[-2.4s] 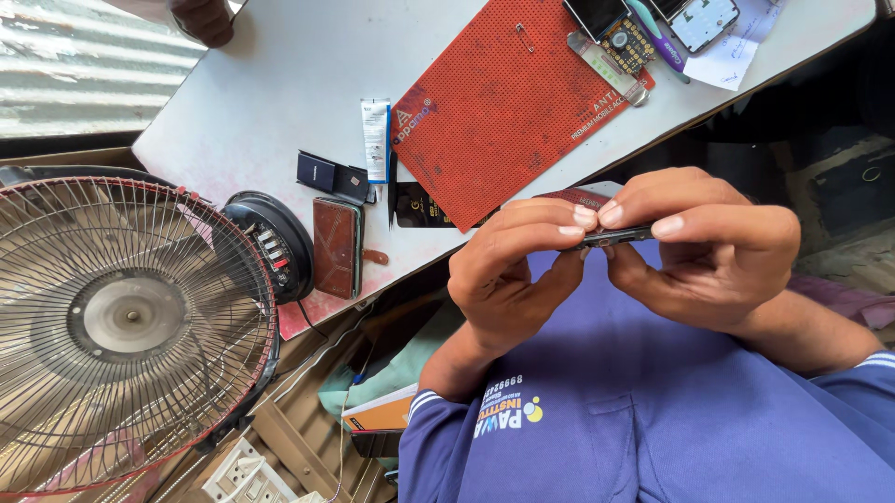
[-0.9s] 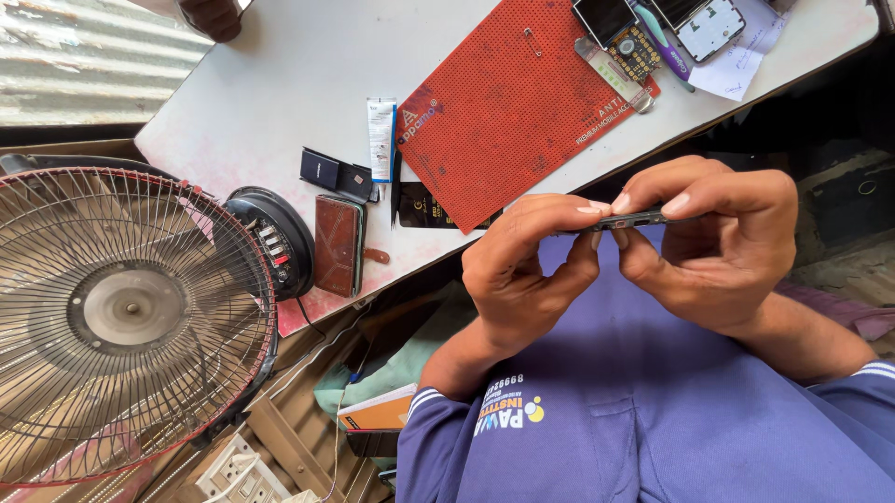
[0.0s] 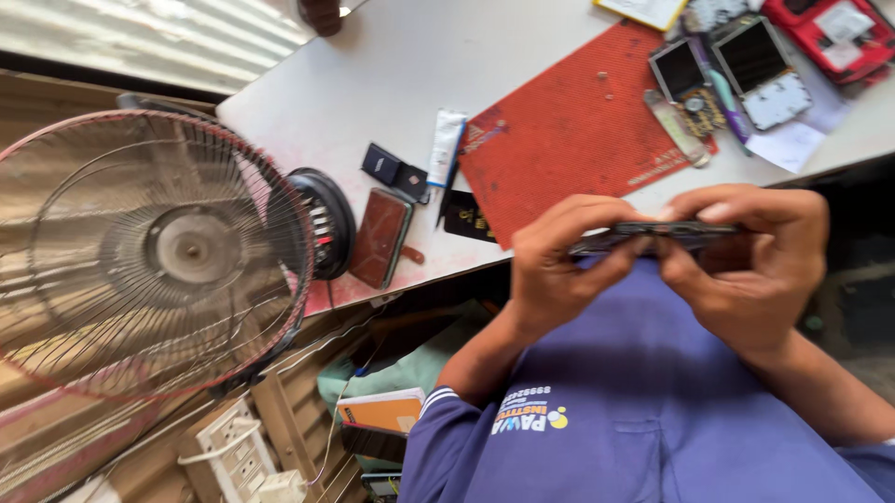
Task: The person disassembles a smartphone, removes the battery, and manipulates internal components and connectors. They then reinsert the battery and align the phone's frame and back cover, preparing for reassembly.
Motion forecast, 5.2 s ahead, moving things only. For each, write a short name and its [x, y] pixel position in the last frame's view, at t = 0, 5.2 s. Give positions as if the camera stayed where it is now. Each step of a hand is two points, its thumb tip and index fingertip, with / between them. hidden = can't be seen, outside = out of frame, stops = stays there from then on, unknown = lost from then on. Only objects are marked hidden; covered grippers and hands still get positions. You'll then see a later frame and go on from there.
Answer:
left hand: [638, 242]/[632, 220] [414, 209]/[397, 207]

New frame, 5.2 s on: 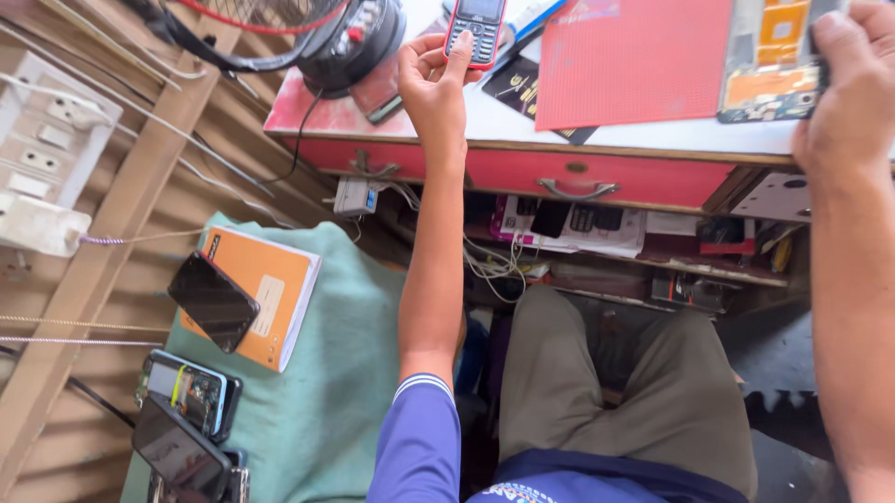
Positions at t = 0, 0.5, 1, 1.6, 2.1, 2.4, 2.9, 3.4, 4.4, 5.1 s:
opened smartphone with orange flex cable: hidden [773, 39] [749, 91] [714, 194] [700, 89] outside outside outside outside outside

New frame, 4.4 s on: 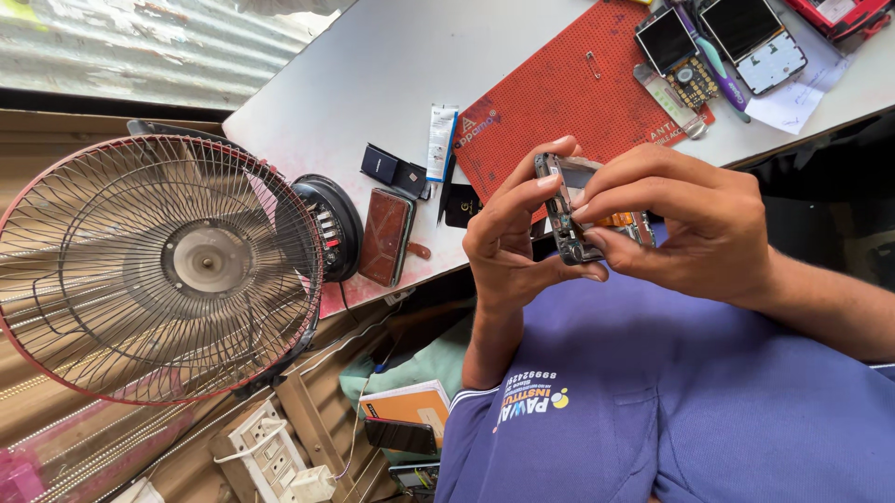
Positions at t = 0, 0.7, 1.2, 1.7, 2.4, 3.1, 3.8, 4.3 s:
opened smartphone with orange flex cable: [593, 210] [593, 215] [590, 213] [588, 210] [597, 211] [626, 189] [627, 223] [620, 225]
left hand: [602, 274]/[557, 182] [598, 278]/[553, 181] [597, 279]/[552, 183] [599, 285]/[550, 182] [585, 293]/[547, 182] [599, 265]/[532, 204] [585, 282]/[578, 263] [599, 285]/[597, 272]
right hand: [588, 233]/[591, 205] [587, 237]/[590, 215] [584, 234]/[590, 216] [586, 241]/[589, 218] [585, 243]/[587, 226] [580, 247]/[572, 221] [603, 278]/[604, 280] [618, 277]/[620, 272]

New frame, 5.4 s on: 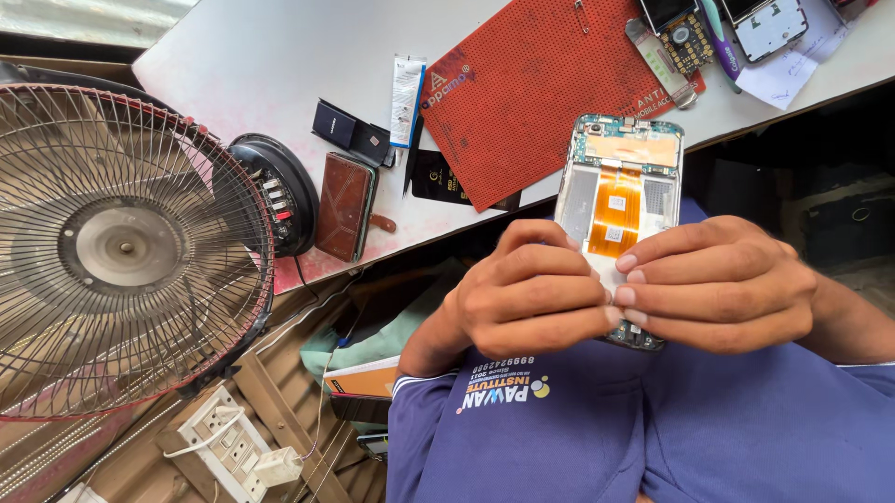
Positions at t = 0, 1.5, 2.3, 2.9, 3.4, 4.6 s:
opened smartphone with orange flex cable: [617, 226] [604, 255] [616, 259] [613, 272] [615, 281] [605, 279]
left hand: [597, 315]/[611, 309] [608, 332]/[623, 326] [613, 327]/[618, 310] [604, 342]/[629, 339] [608, 339]/[630, 337] [604, 333]/[626, 337]
right hand: [640, 309]/[639, 306] [634, 329]/[647, 306] [638, 328]/[636, 307] [654, 340]/[651, 329] [664, 346]/[656, 328] [653, 343]/[653, 323]

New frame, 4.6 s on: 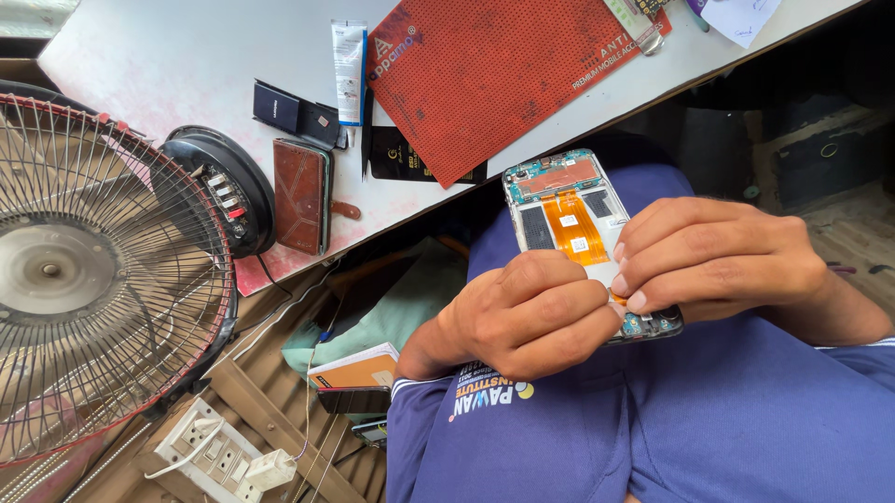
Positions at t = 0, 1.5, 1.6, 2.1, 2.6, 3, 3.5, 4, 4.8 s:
opened smartphone with orange flex cable: [583, 245] [624, 210] [624, 201] [645, 179] [655, 170] [647, 171] [671, 182] [681, 182] [674, 159]
left hand: [587, 300]/[610, 303] [607, 217]/[586, 133] [617, 212]/[598, 133] [637, 206]/[640, 133] [642, 204]/[649, 120] [628, 209]/[633, 119] [656, 210]/[668, 139] [658, 214]/[674, 130] [649, 198]/[655, 172]
right hand: [638, 306]/[636, 286] [636, 164]/[655, 140] [639, 159]/[655, 143] [649, 154]/[686, 149] [661, 161]/[700, 160] [659, 179]/[678, 172] [686, 174]/[704, 174] [685, 172]/[713, 169] [671, 155]/[690, 137]

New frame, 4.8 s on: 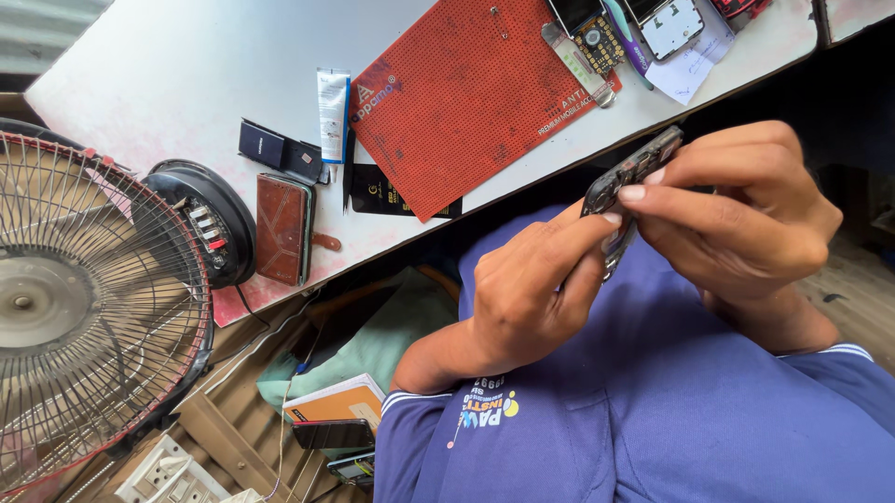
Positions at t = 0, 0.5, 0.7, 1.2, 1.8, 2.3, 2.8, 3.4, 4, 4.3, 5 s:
opened smartphone with orange flex cable: [622, 203] [597, 231] [591, 232] [580, 194] [577, 215] [581, 218] [580, 219] [580, 225] stops
left hand: [604, 236]/[606, 214] [577, 228]/[576, 205] [570, 221]/[565, 206] [564, 211]/[546, 199] [574, 219]/[553, 216] [598, 231]/[571, 246] [594, 232]/[575, 252] [602, 221]/[575, 253] [598, 232]/[572, 260] stops
right hand: [621, 198]/[634, 184] [599, 204]/[614, 195] [593, 205]/[614, 193] [597, 197]/[622, 170] [597, 217]/[624, 218] [605, 243]/[648, 249] [606, 247]/[667, 233] [606, 247]/[667, 232] [604, 257]/[661, 239] [599, 254]/[660, 237] [593, 252]/[659, 231]

